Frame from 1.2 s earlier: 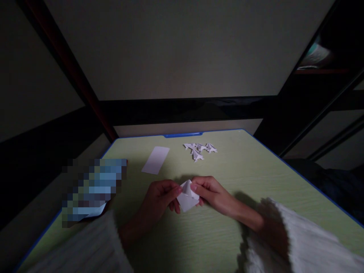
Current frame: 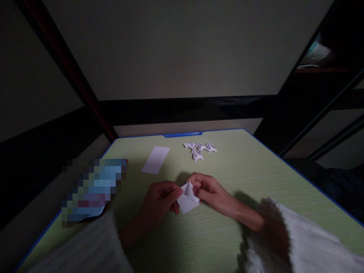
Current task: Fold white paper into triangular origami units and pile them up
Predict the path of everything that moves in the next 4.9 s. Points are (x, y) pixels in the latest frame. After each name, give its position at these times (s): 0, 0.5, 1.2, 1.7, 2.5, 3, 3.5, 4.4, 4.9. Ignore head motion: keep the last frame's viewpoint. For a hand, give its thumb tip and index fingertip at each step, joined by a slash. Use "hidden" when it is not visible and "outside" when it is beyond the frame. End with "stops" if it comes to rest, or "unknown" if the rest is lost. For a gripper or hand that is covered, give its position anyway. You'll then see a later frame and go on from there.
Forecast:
folded white paper square: (188, 199) (186, 194) (190, 199) (188, 197) (184, 187) (181, 190) (181, 195) (186, 200) (184, 200)
left hand: (186, 190)/(182, 201) (181, 189)/(181, 201) (186, 193)/(186, 204) (185, 193)/(184, 204) (181, 185)/(180, 191) (184, 188)/(181, 195) (183, 190)/(181, 199) (186, 193)/(183, 205) (186, 194)/(180, 206)
right hand: (189, 190)/(192, 192) (187, 190)/(193, 193) (187, 186)/(190, 187) (185, 192)/(188, 187) (185, 192)/(189, 182) (185, 192)/(186, 185) (188, 194)/(183, 195) (186, 189)/(190, 192) (186, 189)/(190, 192)

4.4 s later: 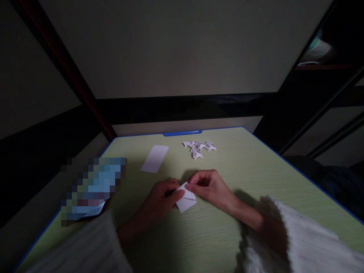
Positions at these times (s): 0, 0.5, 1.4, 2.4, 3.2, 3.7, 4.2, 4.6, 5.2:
folded white paper square: (185, 198) (184, 198) (185, 202) (187, 210) (187, 213) (187, 211) (188, 212) (181, 190) (186, 196)
left hand: (186, 191)/(182, 203) (185, 193)/(180, 204) (189, 193)/(182, 206) (192, 204)/(186, 210) (193, 210)/(178, 216) (193, 204)/(179, 212) (193, 209)/(182, 216) (184, 188)/(179, 195) (183, 188)/(179, 195)
right hand: (185, 187)/(190, 190) (185, 187)/(189, 191) (182, 193)/(194, 203) (183, 193)/(195, 206) (184, 200)/(197, 210) (182, 206)/(196, 209) (183, 203)/(197, 214) (182, 195)/(192, 196) (183, 193)/(182, 185)

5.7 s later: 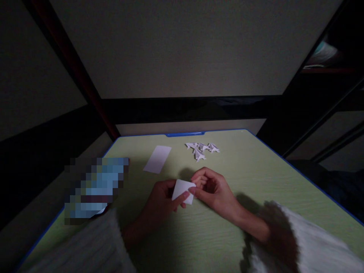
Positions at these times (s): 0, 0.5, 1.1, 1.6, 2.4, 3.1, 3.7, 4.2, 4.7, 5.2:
folded white paper square: (184, 191) (181, 186) (181, 186) (181, 187) (185, 185) (185, 186) (183, 186) (178, 185) stops
left hand: (191, 193)/(189, 192) (189, 187)/(186, 188) (189, 187)/(186, 188) (189, 187)/(186, 188) (191, 197)/(190, 187) (187, 188)/(190, 191) (186, 187)/(190, 185) (185, 185)/(185, 184) (186, 185)/(186, 184) (186, 186)/(186, 187)
right hand: (189, 190)/(194, 181) (188, 190)/(194, 181) (188, 193)/(195, 181) (188, 191)/(194, 180) (189, 188)/(191, 185) (189, 188)/(187, 187) (190, 191)/(185, 193) (190, 191)/(190, 187) (190, 191)/(190, 194) (189, 192)/(190, 196)

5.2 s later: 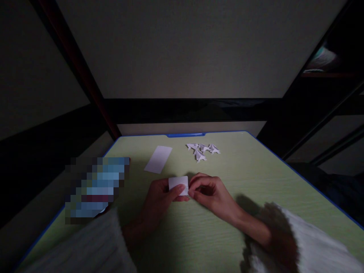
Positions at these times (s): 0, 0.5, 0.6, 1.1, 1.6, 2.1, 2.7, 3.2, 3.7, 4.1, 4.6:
folded white paper square: (179, 186) (180, 188) (180, 190) (183, 192) (185, 188) (186, 188) (189, 193) (189, 196) (189, 196) (183, 188) (184, 194)
left hand: (187, 186)/(187, 187) (188, 187)/(188, 190) (189, 189)/(189, 192) (189, 192)/(190, 199) (192, 190)/(193, 196) (191, 191)/(192, 195) (193, 198)/(194, 200) (194, 197)/(194, 205) (196, 199)/(193, 207) (189, 188)/(188, 201) (193, 195)/(190, 206)
right hand: (190, 193)/(191, 196) (187, 192)/(191, 195) (187, 194)/(192, 197) (185, 201)/(192, 205) (189, 190)/(193, 202) (191, 189)/(193, 201) (189, 192)/(190, 203) (189, 195)/(187, 210) (190, 195)/(194, 205) (190, 194)/(193, 205) (189, 201)/(191, 209)

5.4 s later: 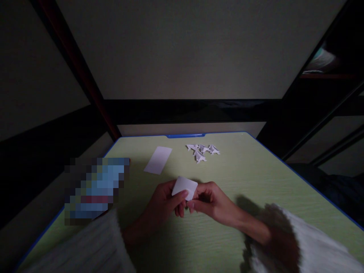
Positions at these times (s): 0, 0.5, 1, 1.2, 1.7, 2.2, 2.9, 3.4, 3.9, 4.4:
folded white paper square: (185, 189) (186, 190) (185, 194) (184, 195) (184, 202) (186, 205) (191, 208) stops
left hand: (191, 191)/(186, 200) (191, 193)/(190, 197) (185, 185)/(184, 194) (184, 186)/(183, 195) (187, 190)/(183, 201) (189, 193)/(184, 205) (192, 201)/(188, 209) stops
right hand: (186, 207)/(184, 212) (189, 196)/(194, 201) (191, 195)/(195, 199) (192, 193)/(194, 194) (192, 199)/(189, 199) (190, 195)/(192, 201) (190, 194)/(194, 198) (190, 193)/(194, 197) (189, 192)/(196, 196) (190, 190)/(196, 201)

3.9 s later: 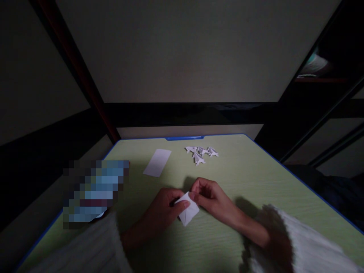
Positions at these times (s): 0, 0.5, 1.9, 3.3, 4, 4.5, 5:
folded white paper square: (187, 209) (188, 208) (196, 198) (191, 204) stops
left hand: (189, 202)/(186, 212) (190, 203)/(187, 211) (187, 197)/(190, 190) (188, 198)/(189, 203) (187, 197)/(183, 200) stops
right hand: (188, 194)/(195, 199) (189, 193)/(195, 204) (195, 185)/(200, 195) (189, 195)/(195, 205) (188, 196)/(193, 206) stops

